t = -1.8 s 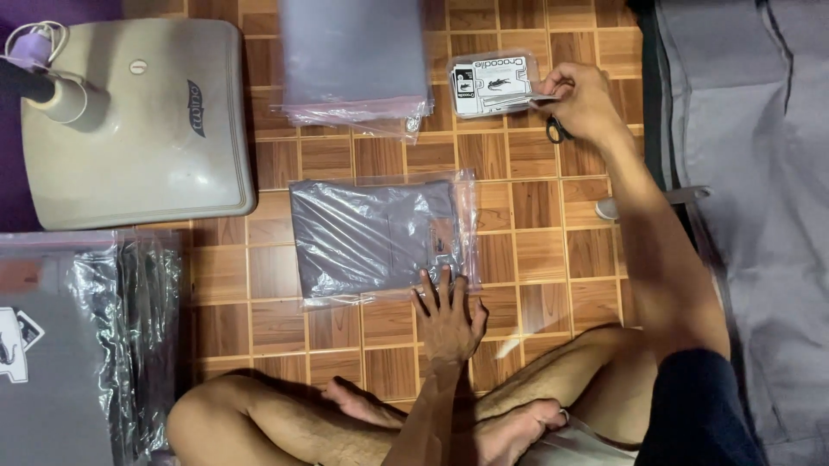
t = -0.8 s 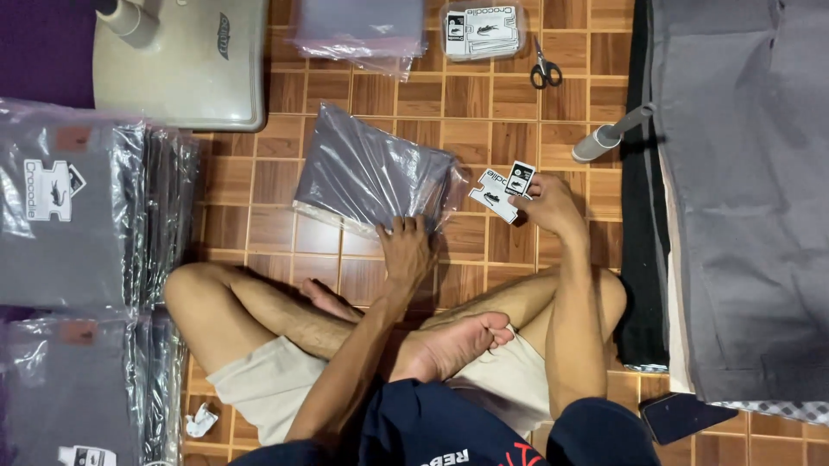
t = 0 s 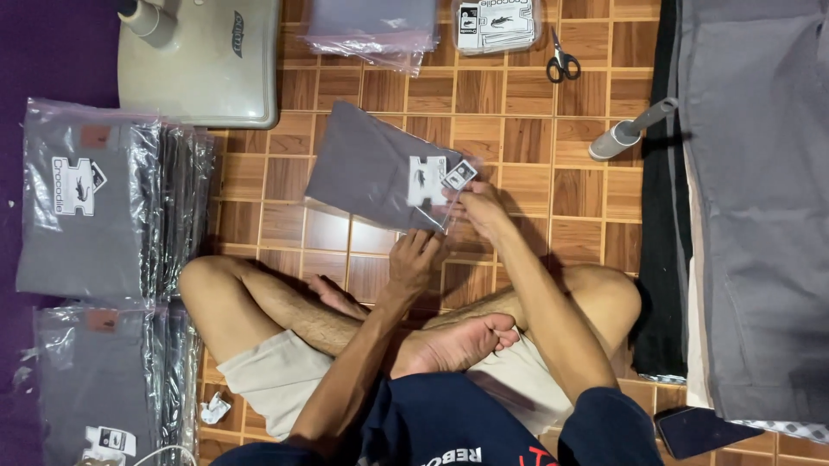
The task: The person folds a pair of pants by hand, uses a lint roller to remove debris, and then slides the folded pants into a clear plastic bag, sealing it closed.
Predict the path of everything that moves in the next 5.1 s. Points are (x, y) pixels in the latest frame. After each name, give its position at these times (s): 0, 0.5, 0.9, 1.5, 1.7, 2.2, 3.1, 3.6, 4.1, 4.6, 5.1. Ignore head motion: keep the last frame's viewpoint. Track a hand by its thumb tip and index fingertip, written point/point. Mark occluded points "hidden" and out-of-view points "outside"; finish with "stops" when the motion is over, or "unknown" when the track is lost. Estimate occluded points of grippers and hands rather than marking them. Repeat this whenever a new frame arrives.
clear plastic bag with folded gray pants: (389, 172) (387, 177) (394, 182) (460, 196) (461, 195) (484, 146) stops
white and black Crocodile brand tags: (438, 180) (410, 192) (409, 190) (441, 216) (445, 215) (475, 165) (481, 164) (478, 164) (481, 164) (482, 167) (475, 167)
left hand: (444, 238)/(438, 237) (432, 249)/(428, 252) (367, 227)/(343, 229) (407, 209)/(395, 183) (392, 238)/(385, 224) (425, 196)/(422, 186) (420, 225)/(414, 215) (416, 220)/(413, 210) (424, 225)/(413, 211) (428, 222)/(418, 210) (407, 209)/(393, 203)
right hand: (440, 191)/(445, 191) (418, 206)/(431, 224) (486, 186)/(497, 174) (501, 256)/(514, 244) (489, 203)/(503, 216) (533, 151)/(539, 150) (549, 220)/(552, 206) (492, 221)/(493, 208) (444, 227)/(448, 229) (442, 228)/(446, 231) (436, 226)/(440, 230)

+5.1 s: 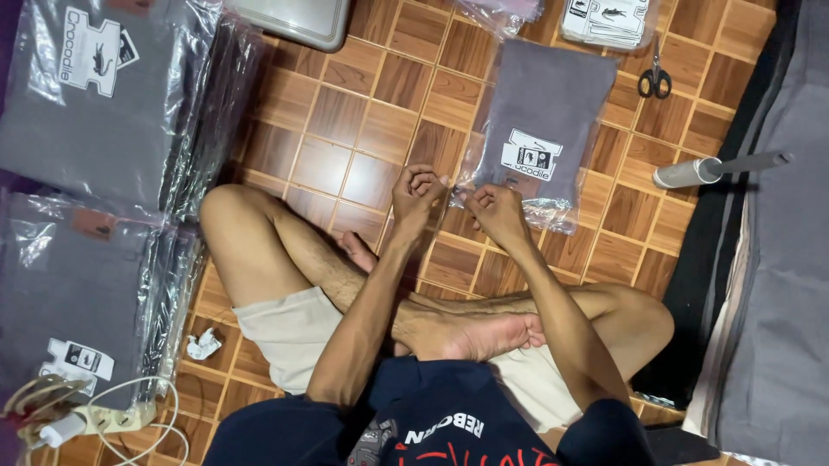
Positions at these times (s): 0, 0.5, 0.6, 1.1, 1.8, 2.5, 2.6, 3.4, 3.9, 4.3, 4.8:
left hand: (446, 179)/(430, 168) (444, 182)/(438, 169) (446, 182)/(440, 168) (442, 179)/(441, 176) (447, 199)/(447, 186) (455, 197)/(448, 187) (455, 197)/(448, 188) (447, 196)/(449, 192) (444, 198)/(448, 190) (441, 192)/(444, 188) (455, 189)/(446, 179)
right hand: (469, 205)/(471, 209) (469, 207)/(471, 214) (468, 211)/(471, 215) (468, 214)/(470, 217) (469, 207)/(471, 211) (467, 209)/(470, 211) (468, 210)/(471, 211) (469, 207)/(471, 209) (466, 204)/(469, 202) (461, 197)/(467, 195) (463, 203)/(468, 192)

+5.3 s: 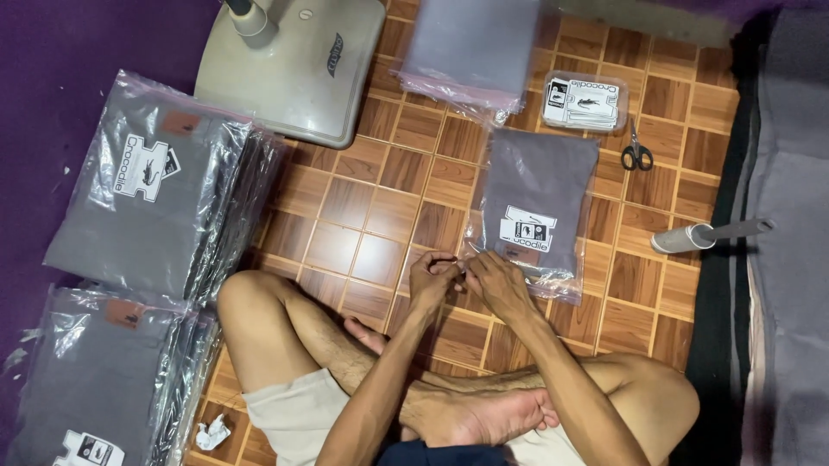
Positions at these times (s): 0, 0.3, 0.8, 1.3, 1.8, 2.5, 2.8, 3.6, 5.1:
right hand: (465, 274)/(473, 272) (467, 272)/(474, 272) (474, 275)/(481, 273) (469, 281)/(477, 278) (466, 278)/(469, 286) (468, 274)/(468, 281) (468, 277)/(468, 283) (472, 275)/(473, 286) (505, 287)/(506, 297)

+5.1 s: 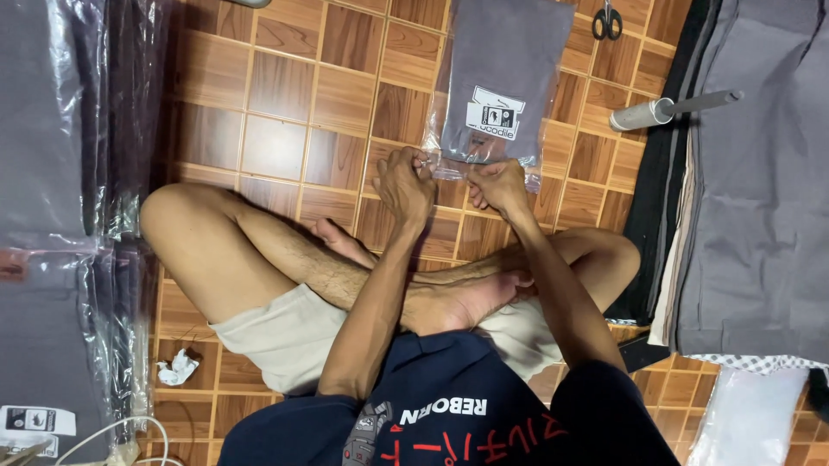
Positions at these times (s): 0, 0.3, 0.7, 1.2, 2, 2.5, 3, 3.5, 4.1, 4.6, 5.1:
clear plastic bag with folded gray pants: (500, 84) (500, 85) (500, 84) (499, 84) (483, 181) (481, 174) (482, 186) (478, 174) (479, 174) (475, 171) (488, 152)
white and black Crocodile brand tags: (495, 114) (495, 114) (495, 113) (493, 118) (512, 183) (494, 178) (498, 187) (502, 175) (506, 179) (503, 174) hidden
left hand: (430, 171)/(422, 164) (433, 169)/(425, 163) (433, 167)/(424, 162) (442, 165)/(423, 150) (490, 187)/(498, 153) (477, 182)/(478, 138) (478, 191)/(481, 145) (454, 238)/(460, 164) (446, 203)/(446, 154) (401, 178)/(403, 156) (397, 144)/(411, 121)
right hand: (471, 176)/(472, 186) (488, 180)/(489, 187) (517, 184)/(519, 190) (551, 189)/(552, 186) (531, 178)/(556, 151) (490, 152)/(516, 116) (493, 163)/(516, 125) (486, 181)/(518, 142) (509, 172)/(544, 144) (539, 176)/(543, 162) (558, 165)/(562, 143)

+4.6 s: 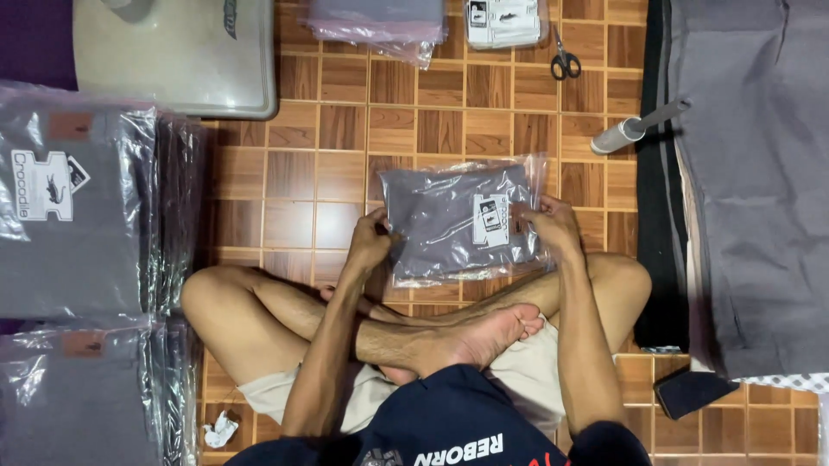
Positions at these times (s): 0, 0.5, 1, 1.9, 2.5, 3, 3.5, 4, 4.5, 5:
clear plastic bag with folded gray pants: (464, 221) (464, 203) (458, 198) (402, 205) (452, 202) (453, 199) (459, 201) (460, 206) (474, 195) (457, 206)
white and black Crocodile brand tags: (491, 220) hidden hidden (421, 200) hidden hidden hidden hidden hidden (478, 202)
left hand: (399, 239)/(398, 220) (385, 211)/(390, 191) (386, 206)/(374, 185) (381, 213)/(376, 194) (396, 213)/(390, 180) (412, 217)/(402, 184) (401, 209)/(383, 185) (396, 224)/(380, 196) (385, 202)/(379, 196) (368, 202)/(379, 207)
right hand: (525, 216)/(527, 203) (533, 204)/(533, 183) (516, 210)/(539, 185) (392, 241)/(380, 223) (515, 218)/(529, 191) (461, 182)/(479, 149) (508, 179)/(516, 150) (533, 212)/(544, 192) (531, 196)/(546, 183) (539, 207)/(540, 177)

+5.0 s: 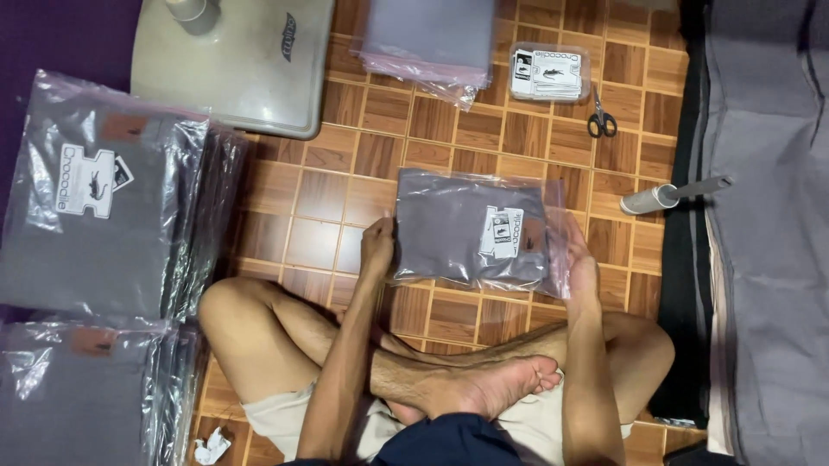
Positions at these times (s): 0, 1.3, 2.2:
clear plastic bag with folded gray pants: (479, 234) (164, 268) (3, 421)
white and black Crocodile brand tags: (501, 233) (173, 269) (29, 389)
left hand: (392, 218)/(401, 224) (114, 402)/(73, 402) outside
right hand: (562, 247)/(566, 218) (259, 264)/(240, 223) (85, 344)/(60, 333)

